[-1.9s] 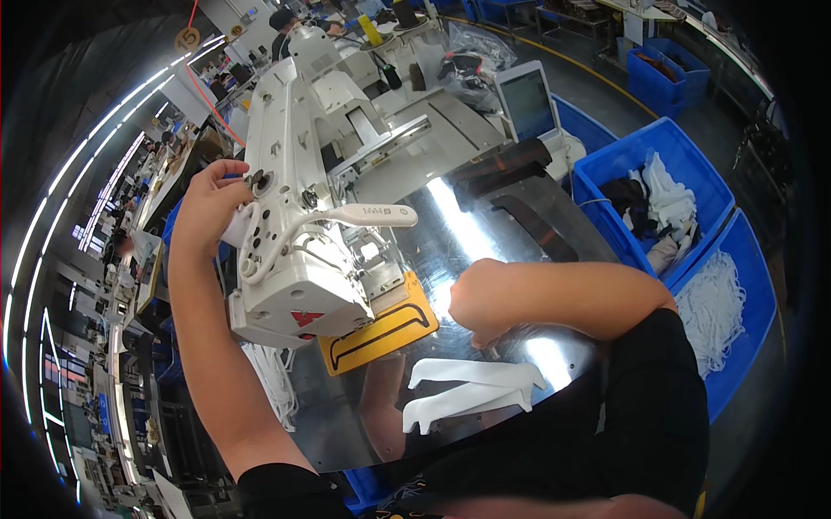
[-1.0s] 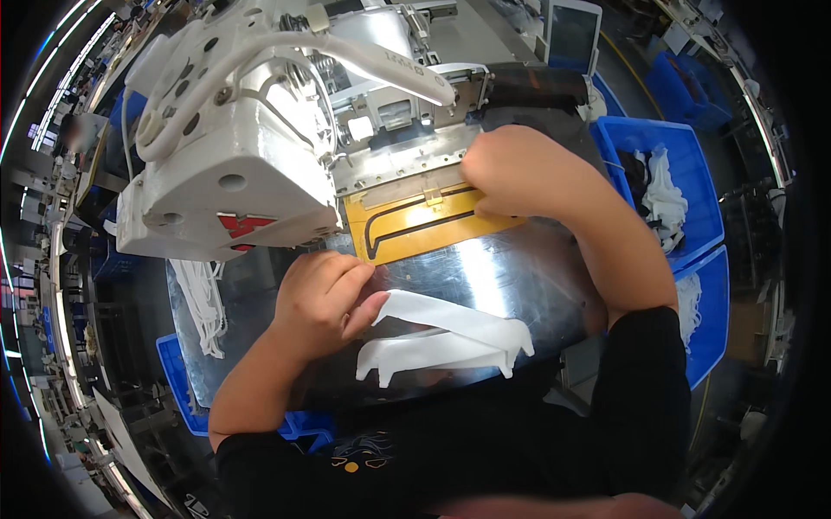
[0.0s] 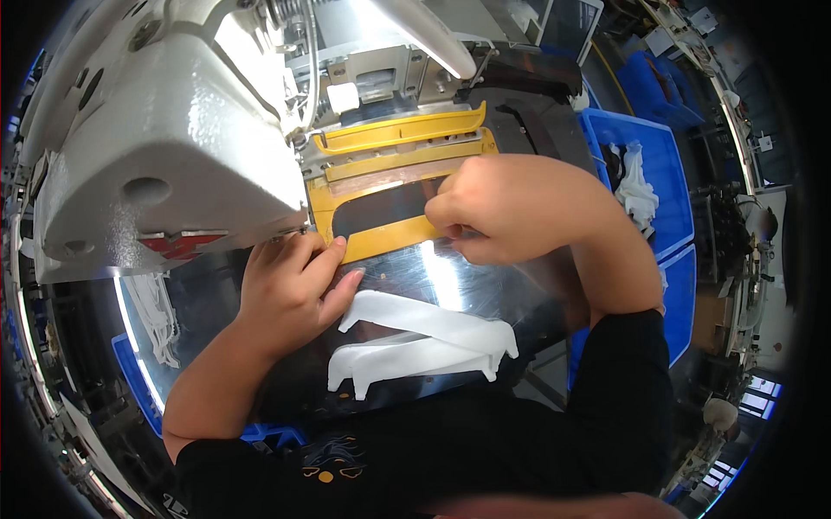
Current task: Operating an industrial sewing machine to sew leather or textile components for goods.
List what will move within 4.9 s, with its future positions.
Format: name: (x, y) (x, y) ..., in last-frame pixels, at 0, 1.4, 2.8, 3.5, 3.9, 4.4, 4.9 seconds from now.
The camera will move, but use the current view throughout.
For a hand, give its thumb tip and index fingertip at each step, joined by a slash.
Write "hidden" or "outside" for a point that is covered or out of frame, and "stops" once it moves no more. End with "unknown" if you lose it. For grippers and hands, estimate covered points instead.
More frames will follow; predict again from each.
black curved fabric piece: (396, 205) (319, 280) hidden hidden hidden hidden hidden
white notched trim strip: hidden hidden (70, 237) (394, 259) (407, 182) (413, 188) (421, 187)
left hand: (349, 279)/(340, 244) (249, 313)/(245, 304) (79, 298)/(85, 293) (337, 280)/(324, 246) (362, 294)/(350, 235) (357, 296)/(335, 232) (345, 305)/(330, 239)
right hand: (467, 235)/(466, 229) (457, 243)/(446, 229) (458, 277)/(434, 243) (469, 211)/(473, 209) (480, 166)/(483, 168) (473, 181)/(494, 173) (475, 194)/(505, 175)

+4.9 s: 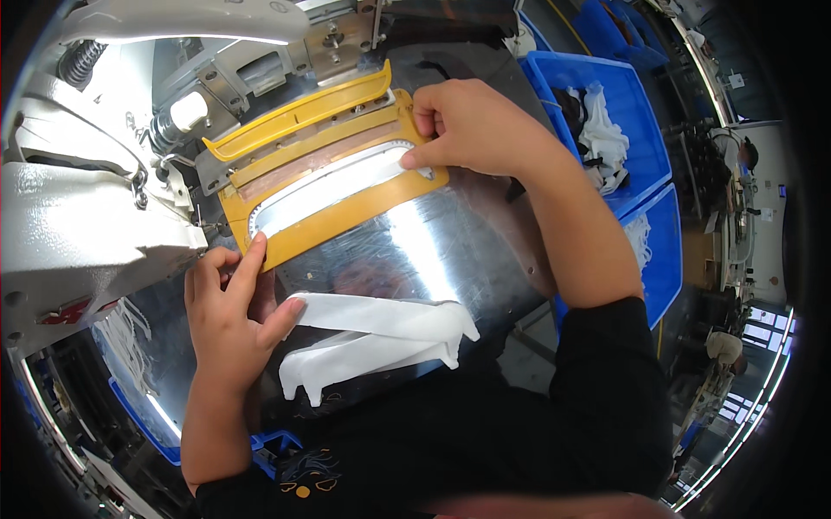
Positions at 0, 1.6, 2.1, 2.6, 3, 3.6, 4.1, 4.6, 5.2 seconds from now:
white notched trim strip: (327, 171) (296, 184) (296, 184) (296, 184) hidden hidden hidden hidden hidden
white curved fabric piece: (384, 314) (372, 311) (312, 337) (311, 283) (313, 196) (324, 185) (332, 186) stops
left hand: (291, 306)/(259, 242) (299, 317)/(285, 309) (263, 343)/(250, 337) (262, 311)/(241, 297) (269, 276)/(255, 248) (279, 290)/(269, 249) (275, 297)/(261, 254) stops
right hand: (408, 163)/(439, 136) (364, 258)/(348, 218) (369, 368)/(317, 304) (369, 265)/(365, 259) (368, 175)/(374, 168) (380, 167)/(391, 152) (400, 161)/(428, 153) (445, 128)/(467, 102) (475, 66)/(489, 54)

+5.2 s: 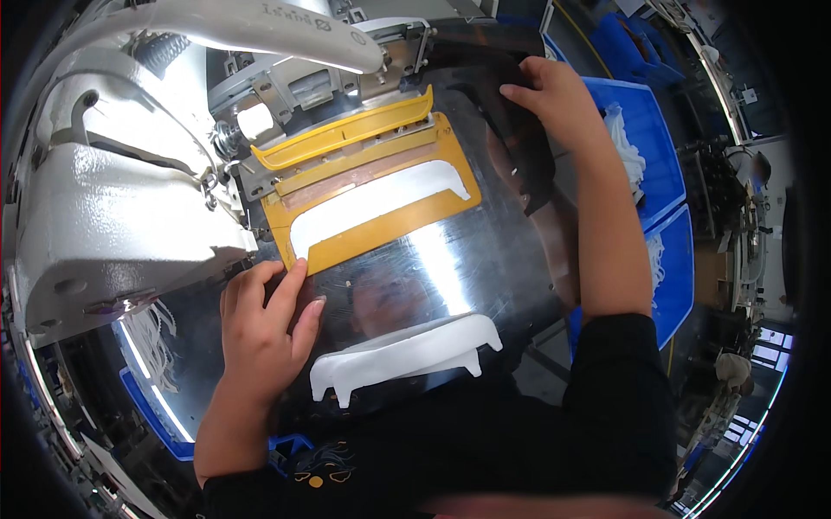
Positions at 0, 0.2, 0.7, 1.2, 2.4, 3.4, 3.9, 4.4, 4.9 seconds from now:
yellow hinged sewing template: (371, 192) (371, 192) (371, 192) (371, 192) (371, 192) (371, 192) (364, 202) (314, 224) (309, 227)
black curved fabric piece: (487, 54) (484, 54) (350, 212) (344, 212) (373, 198) hidden hidden hidden hidden
left hand: (307, 305)/(298, 265) (312, 304)/(302, 262) (316, 300)/(303, 271) (319, 296)/(310, 256) (305, 296)/(297, 260) (315, 308)/(307, 285) (332, 318)/(317, 278) (343, 322)/(314, 260) (347, 327)/(307, 263)
right hand: (505, 92)/(517, 80) (508, 88)/(508, 83) (345, 216)/(353, 200) (340, 223)/(352, 197) (467, 190)/(489, 176) (499, 49)/(484, 96) (454, 139)/(452, 152) (413, 267)/(392, 235) (407, 282)/(389, 240)

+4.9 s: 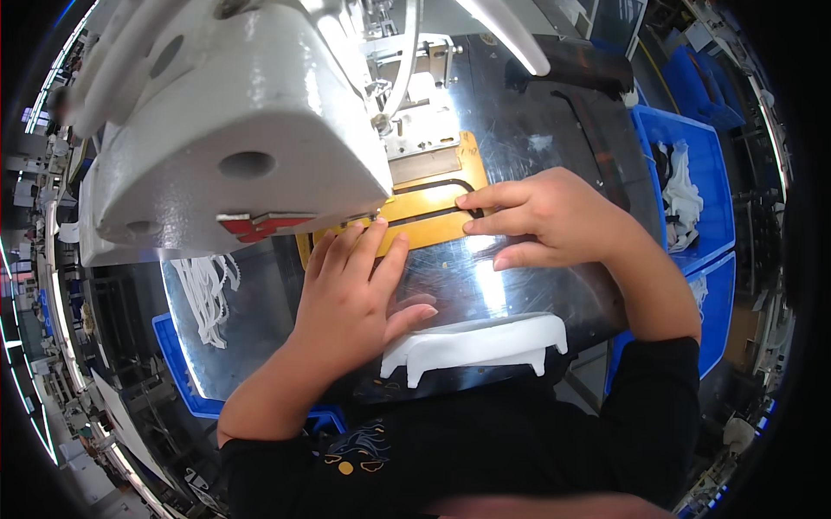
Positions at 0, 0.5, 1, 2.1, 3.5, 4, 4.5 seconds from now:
yellow hinged sewing template: (400, 208) (406, 211) (442, 200) (440, 154) (397, 174) (378, 179) (366, 189)
left hand: (425, 309)/(399, 240) (436, 318)/(413, 243) (440, 321)/(438, 261) (390, 270)/(367, 216) (380, 267)/(355, 215) (371, 271)/(345, 212) (367, 272)/(342, 213)

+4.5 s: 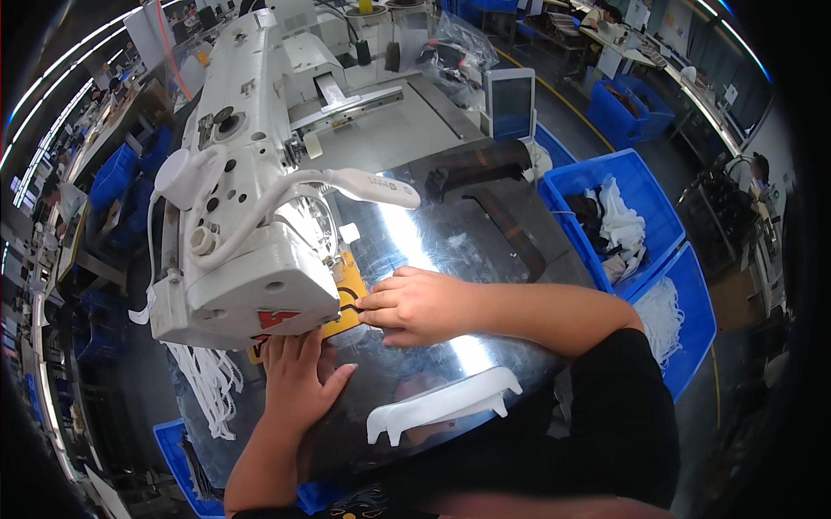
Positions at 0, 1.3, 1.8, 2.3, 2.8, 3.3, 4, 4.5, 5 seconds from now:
yellow hinged sewing template: (335, 305) (313, 326) (308, 328) (308, 336) (329, 327) (328, 326) (391, 300) (409, 289) (412, 287)
left hand: (346, 369)/(318, 325) (344, 366)/(311, 320) (344, 373)/(313, 329) (364, 392)/(329, 346) (386, 402)/(359, 342) (387, 396)/(361, 340) (376, 384)/(358, 349) (372, 380)/(351, 348) (368, 379)/(349, 347)
right hand: (391, 340)/(362, 316) (394, 345)/(361, 319) (391, 346)/(365, 319) (394, 340)/(390, 324) (392, 335)/(386, 322) (388, 330)/(384, 318) (424, 297)/(418, 284) (430, 251)/(432, 244) (424, 309)/(426, 298)

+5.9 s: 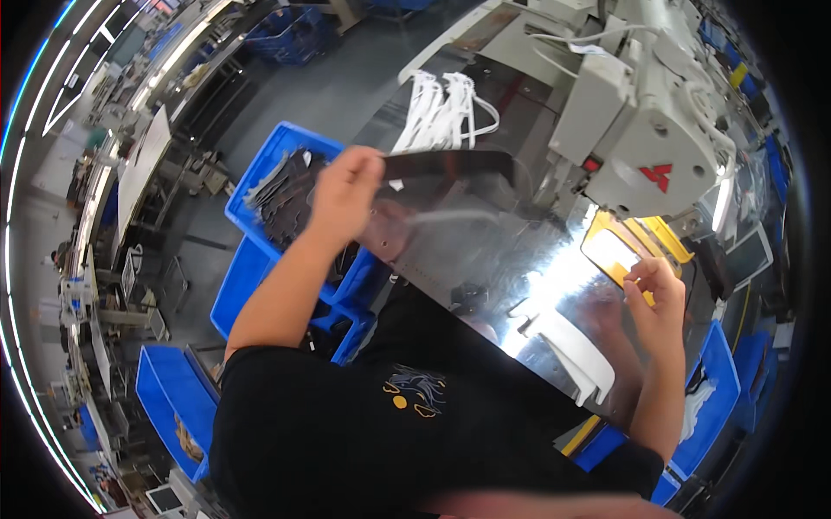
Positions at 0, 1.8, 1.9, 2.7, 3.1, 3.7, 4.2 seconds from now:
yellow spray can: hidden (738, 73) (742, 69) (755, 176) (736, 229) (672, 328) (618, 415)
left hand: (376, 161)/(381, 161) (422, 324)/(432, 284) (418, 322)/(427, 282) (467, 286)/(468, 244) (480, 280)/(484, 236) (480, 275)/(489, 234) (484, 276)/(497, 241)

